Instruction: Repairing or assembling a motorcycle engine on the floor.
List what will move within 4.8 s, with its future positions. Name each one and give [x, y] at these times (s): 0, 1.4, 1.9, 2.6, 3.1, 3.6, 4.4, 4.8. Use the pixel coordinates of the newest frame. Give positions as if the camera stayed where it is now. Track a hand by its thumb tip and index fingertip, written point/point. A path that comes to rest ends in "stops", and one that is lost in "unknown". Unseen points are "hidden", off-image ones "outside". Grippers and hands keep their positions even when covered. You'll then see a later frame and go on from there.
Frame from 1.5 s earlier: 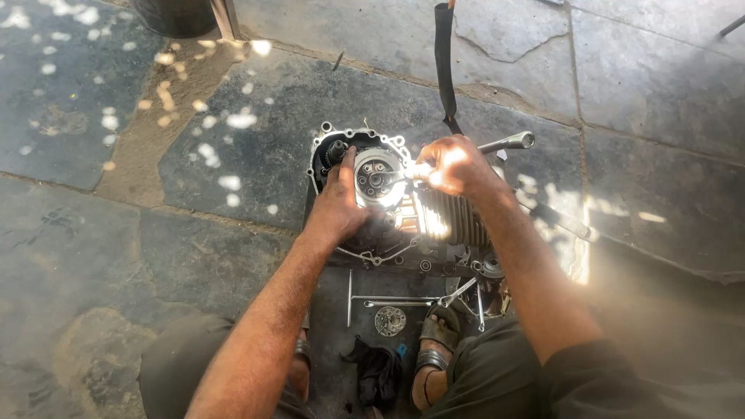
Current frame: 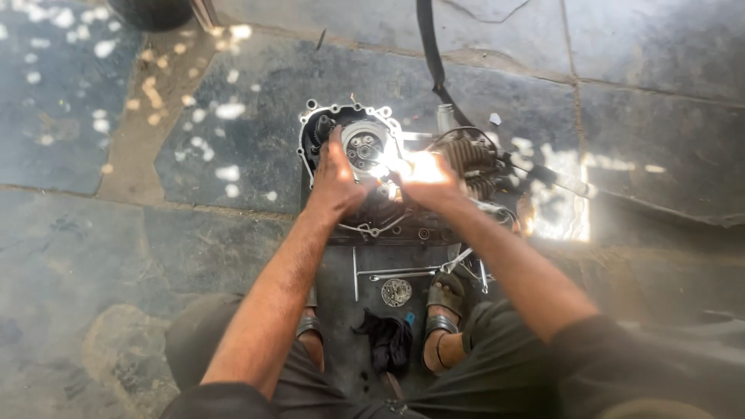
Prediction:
long silver double-ended ring spanner: [435, 177] [586, 161] [578, 206] [549, 220] [570, 219] [527, 231] [539, 241] [537, 252]
left hand: [379, 180]/[332, 126] [376, 219]/[364, 178] [397, 238]/[392, 166] [388, 234]/[395, 175] [378, 240]/[395, 172] [392, 214]/[387, 151] [398, 183]/[382, 146] [392, 168]/[374, 156]
right hand: [391, 169]/[395, 162] [635, 118]/[593, 124] [609, 154]/[562, 167] [572, 171]/[535, 181] [613, 163]/[559, 173] [522, 189]/[498, 204] [493, 219]/[499, 224] [484, 236]/[495, 231]

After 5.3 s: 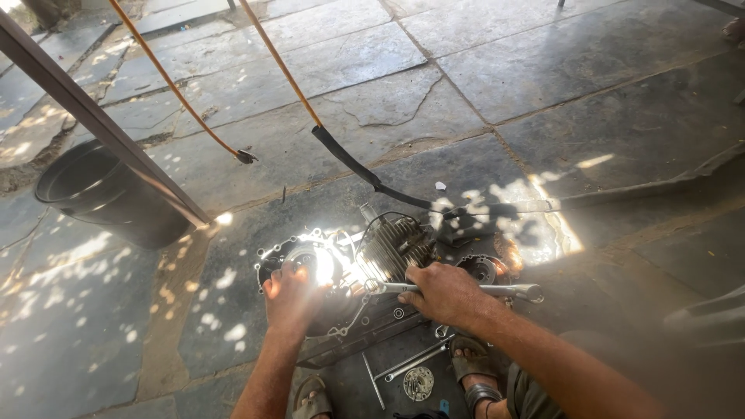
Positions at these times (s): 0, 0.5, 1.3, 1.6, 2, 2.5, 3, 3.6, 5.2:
long silver double-ended ring spanner: [454, 290] [451, 290] [436, 271] [438, 274] [435, 284] [432, 263] [426, 276] [424, 260] [418, 248]
left hand: [330, 286]/[308, 262] [328, 288]/[309, 259] [314, 287]/[307, 266] [310, 287]/[306, 269] [308, 295]/[304, 270] [311, 293]/[305, 271] [325, 283]/[284, 247] [312, 264]/[310, 251] [329, 281]/[315, 271]
right hand: [400, 300]/[417, 290] [400, 304]/[415, 293] [421, 232]/[407, 248] [418, 238]/[406, 249] [418, 265]/[401, 254] [429, 237]/[414, 249] [402, 271]/[399, 279] [391, 258]/[400, 258] [399, 248]/[413, 248]

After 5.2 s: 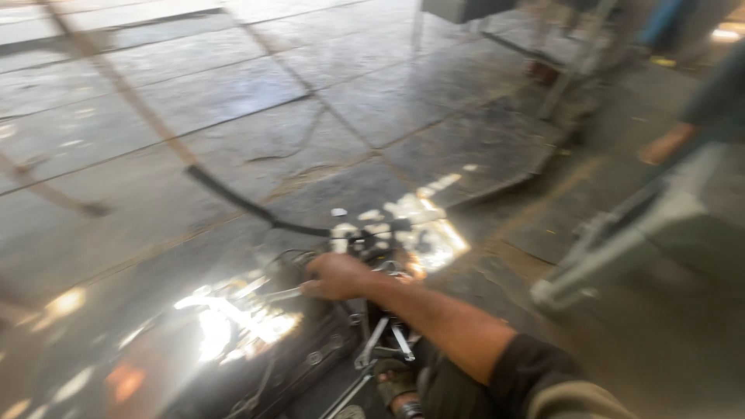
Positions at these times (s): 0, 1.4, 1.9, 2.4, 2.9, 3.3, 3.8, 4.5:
long silver double-ended ring spanner: [324, 287] [317, 277] [317, 278] [320, 262] [290, 290] [289, 284] [307, 308] [298, 336]
right hand: [303, 291]/[318, 288] [288, 285]/[304, 287] [289, 284]/[303, 287] [294, 266]/[298, 267] [267, 298]/[277, 302] [270, 293]/[280, 296] [277, 322]/[284, 325] [273, 338]/[275, 346]

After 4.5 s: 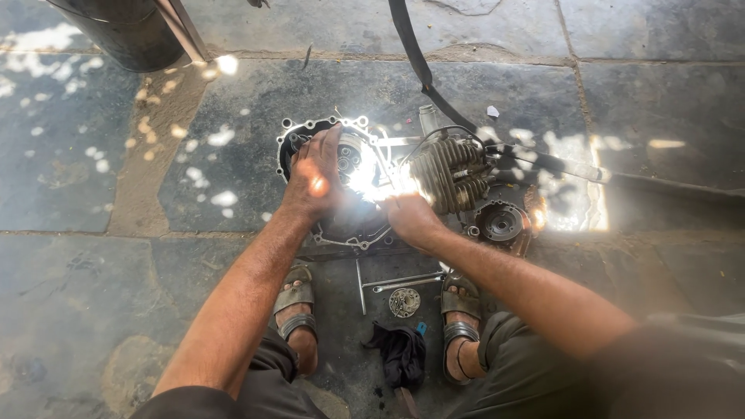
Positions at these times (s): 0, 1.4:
long silver double-ended ring spanner: [410, 216] [428, 140]
left hand: [343, 170]/[335, 125] [341, 192]/[346, 130]
right hand: [388, 205]/[385, 213] [401, 150]/[409, 158]

